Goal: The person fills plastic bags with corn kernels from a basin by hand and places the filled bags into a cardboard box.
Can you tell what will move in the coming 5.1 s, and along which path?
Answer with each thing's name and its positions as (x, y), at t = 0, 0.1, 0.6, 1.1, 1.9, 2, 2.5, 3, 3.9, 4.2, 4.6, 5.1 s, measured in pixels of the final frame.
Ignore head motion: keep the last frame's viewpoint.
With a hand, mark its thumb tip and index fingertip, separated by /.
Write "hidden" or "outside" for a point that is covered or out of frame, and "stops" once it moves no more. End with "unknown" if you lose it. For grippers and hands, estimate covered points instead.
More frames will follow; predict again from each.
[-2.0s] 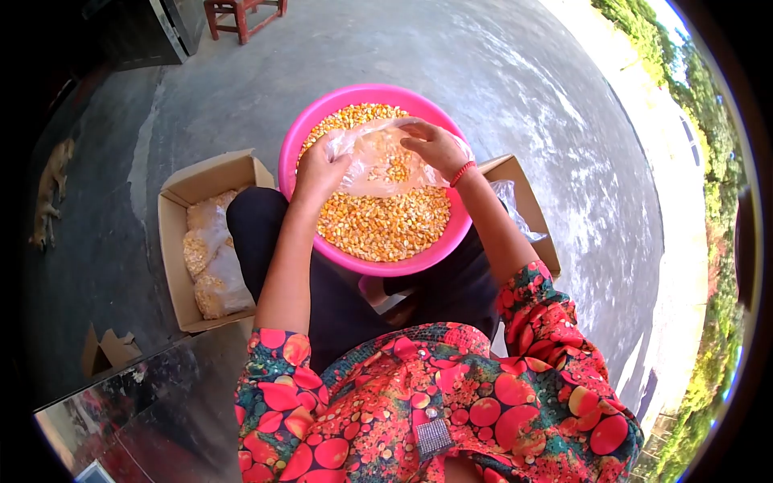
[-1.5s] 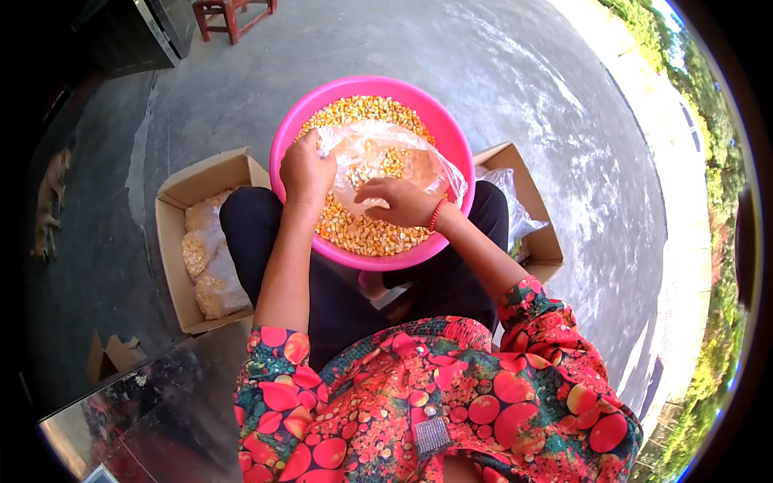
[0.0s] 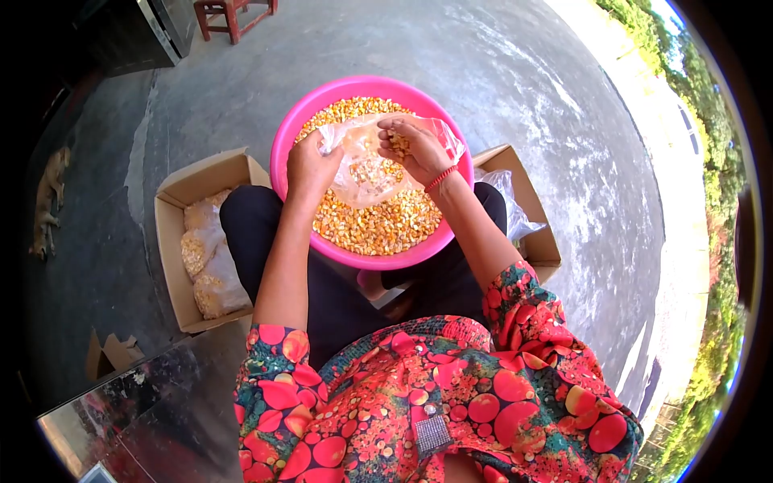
handful of yellow corn kernels: (397, 144) (388, 145) (356, 235) (369, 228) (388, 151) (366, 142) (376, 232) (376, 232) (392, 186) (372, 160) (372, 160) (361, 233)
left hand: (342, 147)/(331, 138) (343, 144)/(332, 137) (331, 138)/(325, 134) (340, 138)/(339, 130) (331, 134)/(327, 125) (331, 133)/(328, 125) (327, 138)/(321, 143) (346, 147)/(338, 140) (344, 150)/(340, 142) (346, 146)/(342, 139) (347, 153)/(337, 143) (341, 154)/(333, 146)
right hand: (396, 125)/(385, 130) (384, 130)/(374, 128) (354, 240)/(346, 236) (366, 227)/(369, 224) (377, 127)/(365, 129) (364, 123)/(351, 122) (389, 183)/(383, 177) (378, 241)/(372, 242) (381, 168)/(381, 186) (371, 133)/(360, 139) (352, 236)/(339, 232) (361, 238)/(362, 231)

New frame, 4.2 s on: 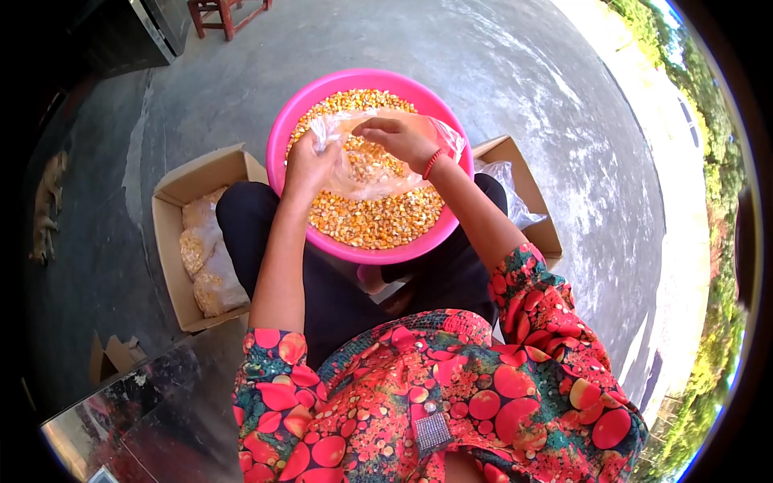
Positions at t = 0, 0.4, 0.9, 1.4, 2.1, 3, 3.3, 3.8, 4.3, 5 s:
handful of yellow corn kernels: (367, 153) (367, 153) (358, 227) (386, 209) (367, 153) (371, 214) (382, 186) (401, 139) (385, 207) (373, 222)
left hand: (340, 139)/(337, 132) (342, 147)/(332, 137) (336, 148)/(328, 139) (337, 147)/(330, 139) (338, 147)/(330, 136) (324, 128)/(329, 133) (335, 130)/(336, 132) (334, 128)/(340, 132) (338, 127)/(342, 111) (332, 142)/(343, 134)
right hand: (366, 126)/(355, 133) (348, 230)/(335, 227) (358, 232)/(359, 225) (377, 192)/(369, 205) (368, 146)/(364, 143) (367, 213)/(367, 213) (372, 207)/(360, 192) (397, 119)/(391, 116) (404, 166)/(400, 158) (375, 231)/(378, 224)

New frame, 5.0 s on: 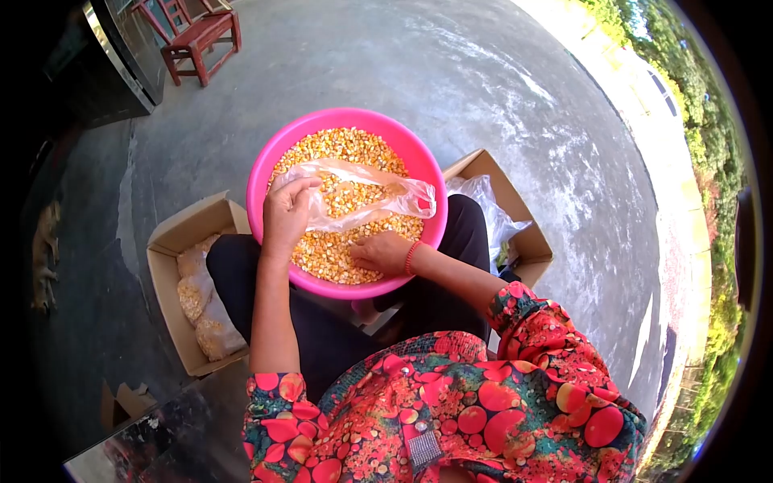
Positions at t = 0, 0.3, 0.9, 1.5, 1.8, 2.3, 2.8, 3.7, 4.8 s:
handful of yellow corn kernels: (358, 257) (355, 249) (357, 185) (357, 185) (367, 252) (363, 236) (362, 185) (342, 266) (346, 184)
left hand: (305, 189)/(315, 181) (305, 201)/(298, 155) (314, 200)/(306, 152) (315, 203)/(307, 152) (318, 205)/(308, 154) (316, 205)/(308, 154) (321, 211)/(311, 153) unknown
right hand: (359, 267)/(362, 260) (345, 241)/(348, 252) (364, 155)/(361, 143) (374, 240)/(370, 230) (366, 252)/(372, 247) (353, 215)/(349, 229) (359, 165)/(352, 173) (341, 270)/(343, 263) (335, 169)/(326, 171)

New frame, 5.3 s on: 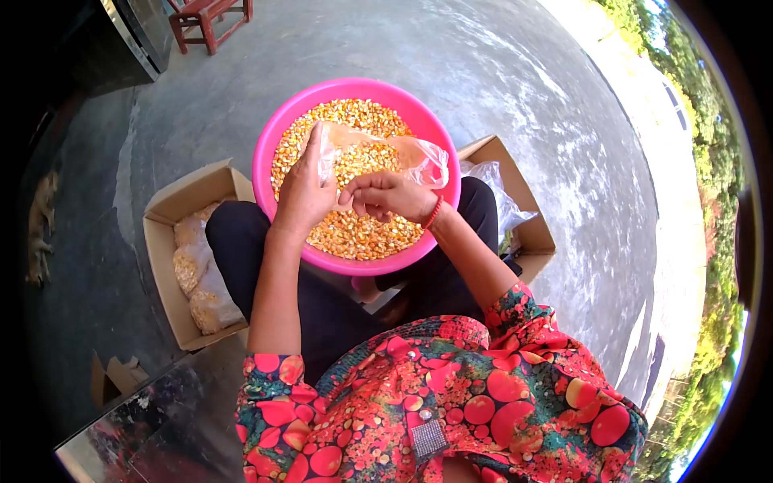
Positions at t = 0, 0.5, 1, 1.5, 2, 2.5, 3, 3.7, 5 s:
thin translucent plastic bag: (374, 161) (375, 164) (376, 165) (371, 164) (375, 157) (375, 157) (372, 161) (373, 171) (370, 177)
handful of yellow corn kernels: (360, 235) (350, 243) (360, 240) (370, 151) (370, 151) (373, 227) (368, 153) (373, 232) (360, 173)
left hand: (329, 172)/(320, 122) (327, 177)/(320, 123) (328, 179)/(323, 125) (332, 172)/(324, 126) (333, 176)/(325, 127) (344, 193)/(328, 123) (365, 205)/(328, 124) (337, 188)/(330, 128) (365, 208)/(332, 131)
right hand: (359, 200)/(347, 207) (351, 251)/(353, 244) (358, 234)/(359, 236) (364, 129)/(359, 130) (365, 236)/(359, 231) (372, 229)/(377, 228) (360, 138)/(357, 156) (404, 172)/(399, 168) (352, 163)/(355, 176)

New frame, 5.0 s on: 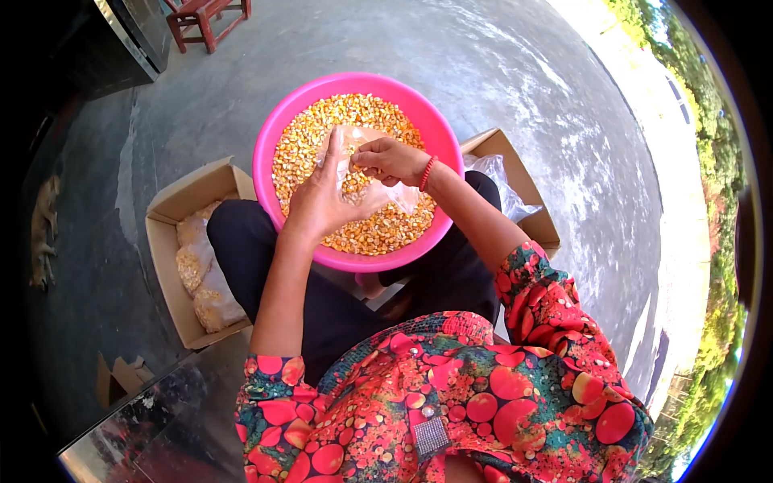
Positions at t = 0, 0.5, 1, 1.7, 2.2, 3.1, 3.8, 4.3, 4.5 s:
handful of yellow corn kernels: (361, 169) hidden hidden (363, 235) (365, 182) hidden hidden hidden (338, 233)
left hand: (367, 205)/(332, 127) (347, 167)/(355, 133) (338, 172)/(346, 142) (330, 171)/(329, 137) (331, 172)/(332, 134) (329, 174)/(328, 135) (331, 172)/(333, 131) (326, 170)/(334, 131) (333, 174)/(336, 133)
right hand: (353, 158)/(356, 171) (421, 182)/(421, 180) (371, 159)/(373, 163) (362, 239)/(367, 236) (352, 175)/(351, 187) (441, 147)/(435, 149) (441, 149)/(429, 148) (308, 230)/(298, 222) (344, 241)/(343, 236)

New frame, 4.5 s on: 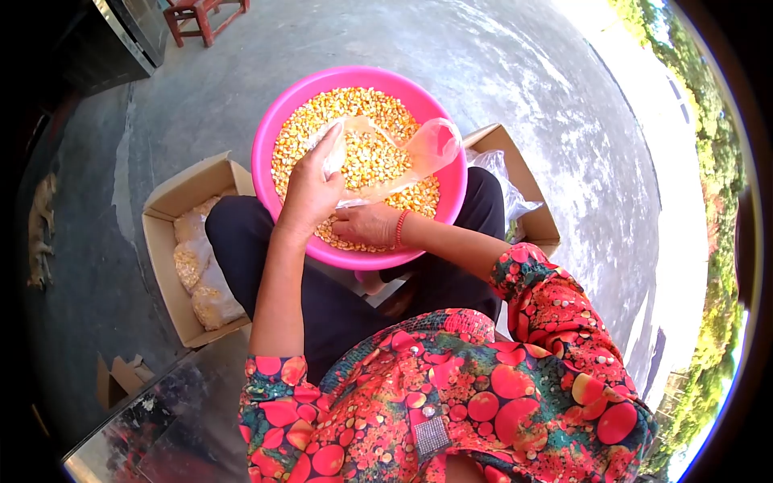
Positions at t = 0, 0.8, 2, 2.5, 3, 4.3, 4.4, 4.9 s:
handful of yellow corn kernels: (339, 229) (384, 140) (367, 225) (373, 127) (377, 213) (365, 131) (362, 138) (348, 228)
right hand: (345, 237)/(344, 233) (375, 131)/(370, 132) (365, 230)/(372, 226) (366, 110)/(364, 131) (382, 220)/(380, 217) (360, 107)/(356, 125) (362, 104)/(357, 121) (351, 233)/(345, 228)

